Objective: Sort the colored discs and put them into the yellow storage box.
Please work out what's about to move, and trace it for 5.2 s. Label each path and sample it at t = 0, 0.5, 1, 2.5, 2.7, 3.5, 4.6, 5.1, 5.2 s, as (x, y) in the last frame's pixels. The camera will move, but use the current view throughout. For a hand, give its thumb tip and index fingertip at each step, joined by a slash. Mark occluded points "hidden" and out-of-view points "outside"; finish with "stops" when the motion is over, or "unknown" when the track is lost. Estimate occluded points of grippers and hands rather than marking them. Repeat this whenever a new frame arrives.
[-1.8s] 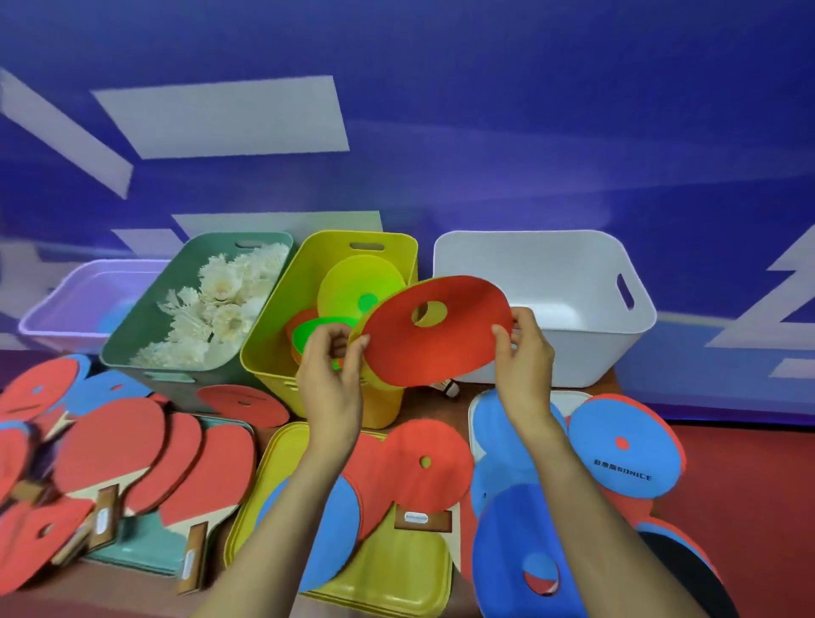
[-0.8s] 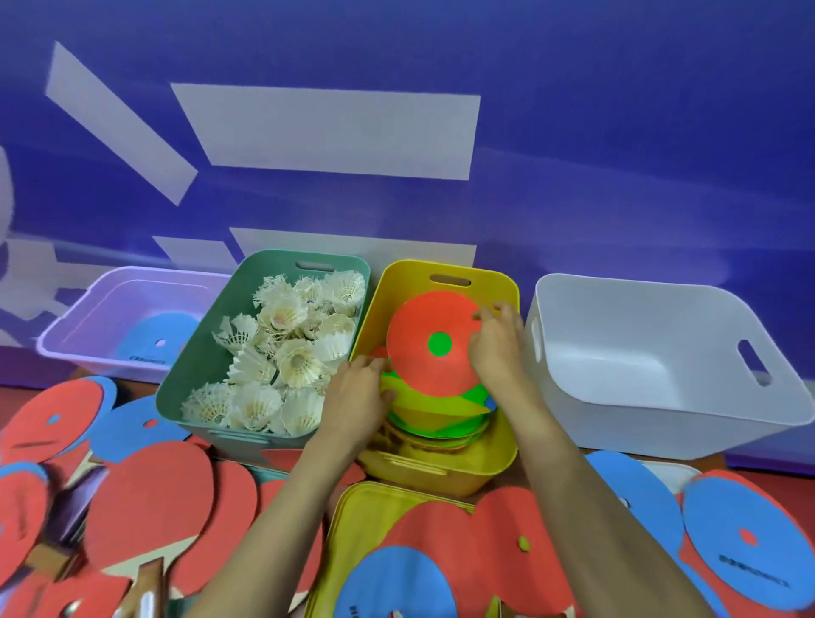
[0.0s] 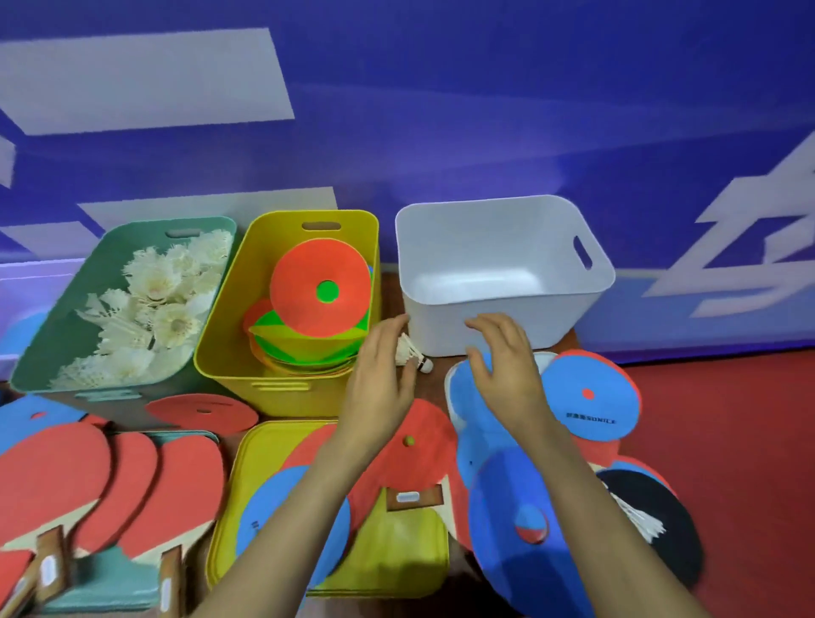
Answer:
blue saucer cone: (525, 529) (552, 531) (515, 475) (309, 266) (307, 268) (317, 278) stops
red saucer cone: hidden hidden (443, 425) (288, 336) (306, 326) (313, 330) stops
left hand: (412, 358)/(407, 317) (489, 491)/(468, 450) (446, 456)/(428, 429) (231, 321)/(232, 296) (255, 322)/(253, 287) (462, 374)/(467, 361) (479, 418)/(466, 408) (484, 431)/(476, 393) (498, 433)/(497, 410)
right hand: (474, 346)/(467, 325) (550, 451)/(536, 421) (540, 426)/(540, 409) (343, 259)/(331, 225) (341, 265)/(336, 227) (506, 379)/(502, 357) (582, 412)/(617, 377) (589, 408)/(643, 388) (597, 412)/(643, 386)

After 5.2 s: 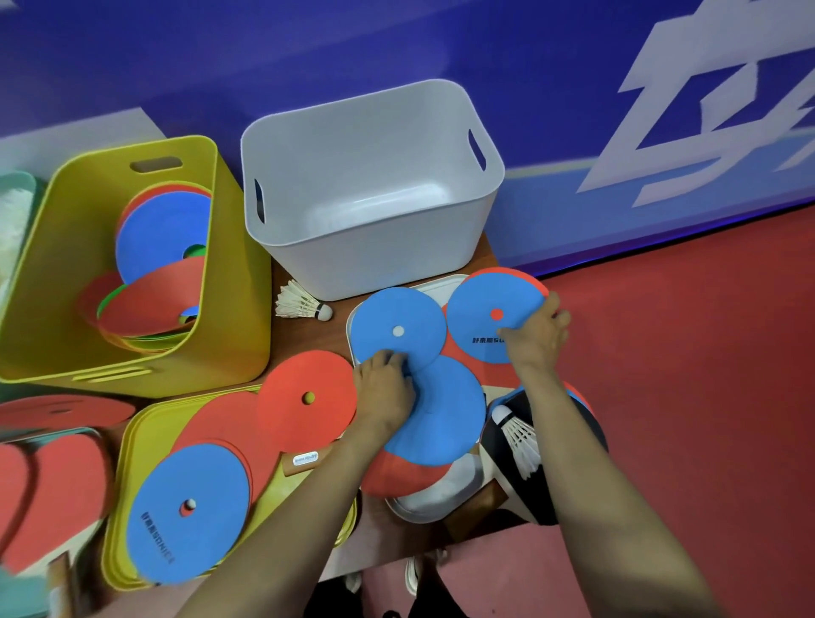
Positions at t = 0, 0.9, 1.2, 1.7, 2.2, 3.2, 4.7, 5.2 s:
flat blue disc: (497, 315) (322, 306) (197, 298) outside outside outside outside outside
flat red disc: (516, 271) (356, 230) (222, 290) outside outside outside outside outside
left hand: (401, 373)/(401, 348) (265, 327)/(251, 324) (120, 325)/(82, 321) outside outside outside outside outside
right hand: (505, 333)/(551, 296) (375, 293)/(366, 265) (257, 274)/(226, 215) outside outside outside outside outside

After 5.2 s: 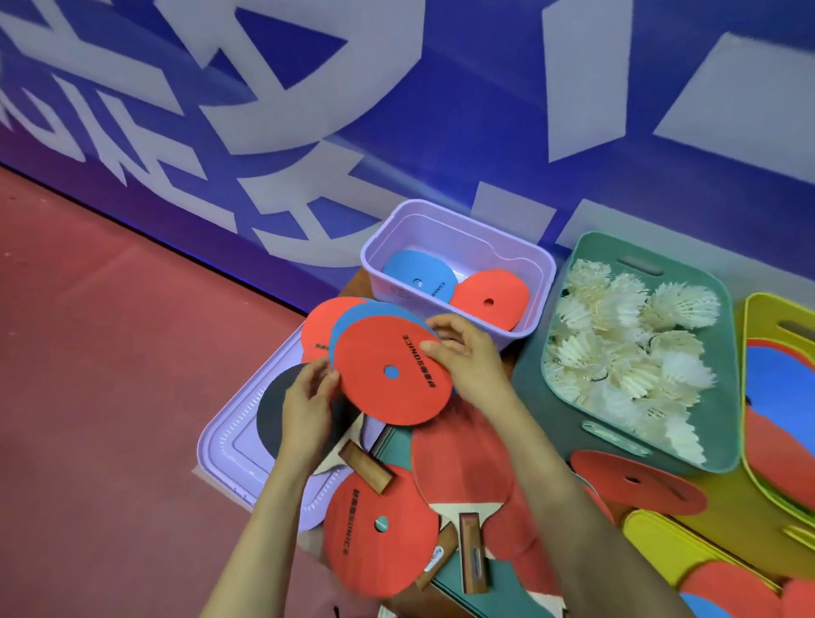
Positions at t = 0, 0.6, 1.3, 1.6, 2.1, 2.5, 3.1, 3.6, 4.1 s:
flat red disc: (391, 371) (504, 285) (512, 251) (486, 277) (495, 279) stops
flat blue disc: (369, 311) (432, 275) (424, 257) (424, 257) (424, 257) (424, 257) (424, 257) (424, 257) hidden
flat red disc: (325, 325) (325, 325) (325, 325) (325, 325) (345, 332) (359, 328) (374, 317) (465, 294) (546, 255)
flat blue disc: (392, 327) (392, 327) (392, 327) (392, 327) (391, 332) (353, 370) (371, 371) (449, 356) (441, 267)
left hand: (336, 373)/(343, 362) (420, 296)/(423, 293) (426, 283)/(426, 266) (383, 306)/(386, 289) (332, 343)/(304, 333) (320, 342)/(308, 324) (330, 329)/(315, 310) (408, 305)/(407, 293) (415, 262)/(408, 254)
right hand: (420, 347)/(422, 330) (546, 292)/(544, 274) (543, 252)/(540, 239) (485, 286)/(482, 263) (401, 348)/(406, 330) (392, 337)/(397, 319) (416, 329)/(412, 303) (515, 299)/(515, 287) (577, 272)/(571, 266)

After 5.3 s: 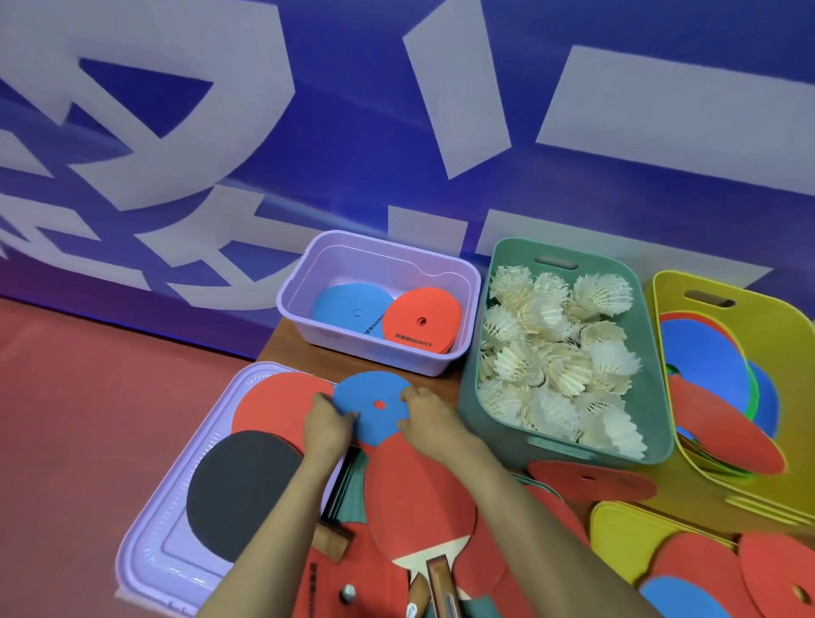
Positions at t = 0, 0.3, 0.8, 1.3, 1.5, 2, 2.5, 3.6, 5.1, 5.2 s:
flat blue disc: (377, 405) (382, 399) (344, 368) (349, 335) (350, 328) (351, 307) stops
flat red disc: hidden hidden (374, 422) (411, 364) (437, 316) (439, 308) (400, 322) (411, 327) stops
flat blue disc: (685, 599) (685, 599) (685, 599) hidden hidden hidden hidden outside (653, 422) (582, 367)
flat red disc: hidden hidden hidden hidden hidden hidden hidden hidden (713, 473) (662, 397)
left hand: (353, 415)/(334, 404) (359, 413)/(355, 392) (332, 393)/(314, 370) (316, 377)/(298, 352) (319, 352)/(308, 331) (340, 321)/(321, 307) (367, 406)/(365, 384) outside/(618, 591) (646, 443)/(634, 462) (564, 400)/(553, 414)
right hand: (403, 417)/(405, 394) (406, 432)/(414, 409) (382, 399)/(394, 379) (436, 353)/(433, 331) (481, 322)/(469, 300) (478, 302)/(470, 280) (430, 330)/(430, 306) outside/(705, 584) outside/(808, 431) (763, 380)/(745, 369)

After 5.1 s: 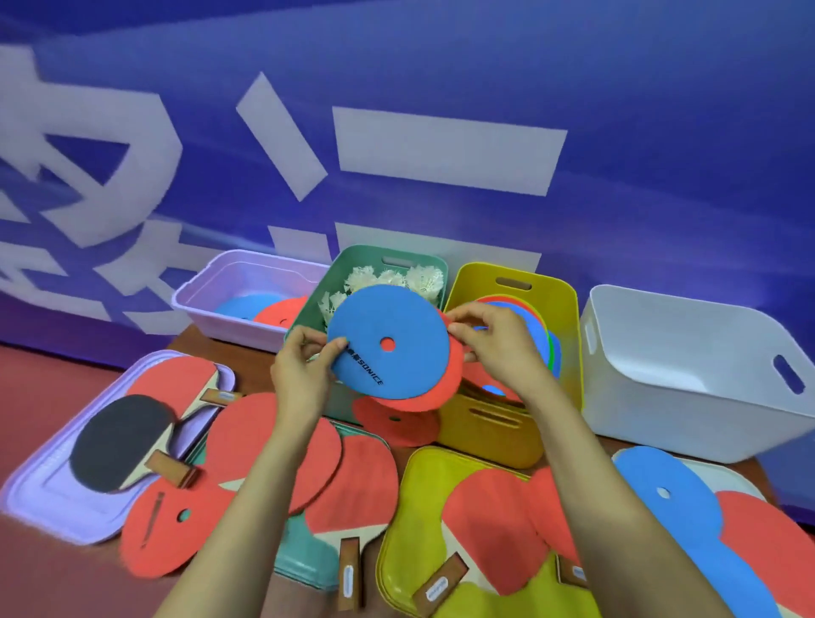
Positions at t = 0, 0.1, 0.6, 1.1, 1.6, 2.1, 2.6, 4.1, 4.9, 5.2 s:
flat blue disc: (387, 343) (342, 308) (243, 281) (243, 305) stops
flat red disc: (436, 380) (403, 329) (307, 256) (277, 275) (280, 308) stops
flat red disc: (548, 510) (548, 510) (548, 510) (548, 510) (548, 510) (548, 510) (567, 513) (574, 509) (404, 343) (274, 303)
flat blue disc: (665, 493) (665, 493) (665, 493) (665, 493) (665, 493) (665, 493) (665, 493) (613, 462) (447, 294) (333, 261)
left hand: (343, 339)/(327, 347) (294, 315)/(278, 320) (213, 274)/(207, 263) (230, 300)/(228, 287) (270, 309)/(276, 301) (450, 393)/(458, 378) (489, 501)/(489, 482) (551, 481)/(563, 461) (366, 320)/(380, 308) (216, 290)/(220, 278)
right hand: (452, 326)/(440, 322) (426, 296)/(416, 290) (330, 245)/(326, 243) (296, 261)/(298, 252) (301, 283)/(299, 271) (486, 381)/(479, 369) (570, 497)/(571, 469) (655, 482)/(646, 472) (472, 297)/(462, 292) (343, 243)/(340, 231)

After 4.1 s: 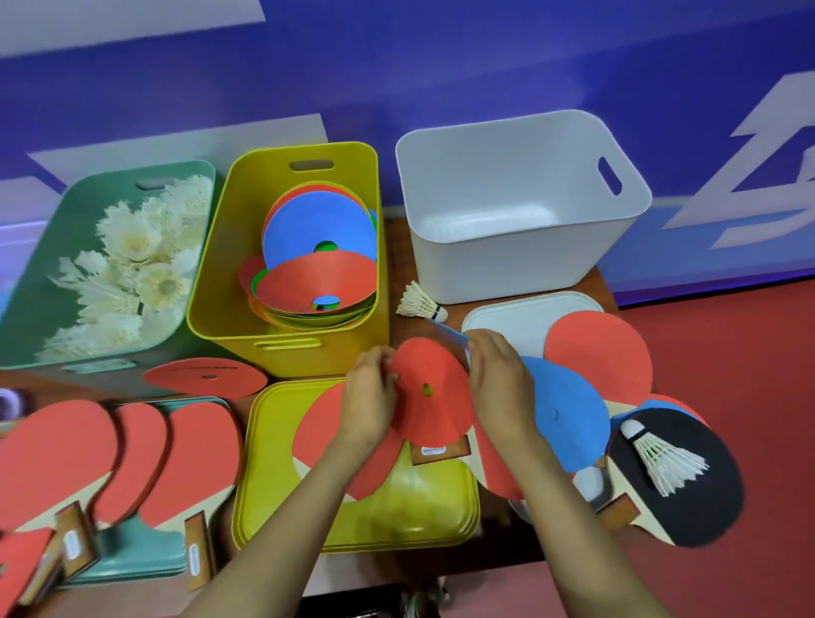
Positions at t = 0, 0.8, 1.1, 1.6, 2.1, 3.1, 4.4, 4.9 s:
flat red disc: (429, 390) (164, 301) (12, 305) outside (18, 310) (5, 305) stops
flat blue disc: (451, 334) (131, 222) outside outside (5, 284) hidden hidden hidden
pair of flat blue discs: (563, 414) (563, 414) (563, 414) (563, 414) (563, 414) (563, 414) (495, 384) (283, 327)
left hand: (385, 380)/(394, 356) (5, 303)/(12, 280) outside outside outside (420, 373)/(428, 351) (466, 381)/(471, 369) (245, 347)/(241, 329)
right hand: (475, 347)/(469, 338) (99, 224)/(103, 218) outside outside outside (462, 339)/(464, 317) (508, 391)/(535, 343) (354, 299)/(361, 283)

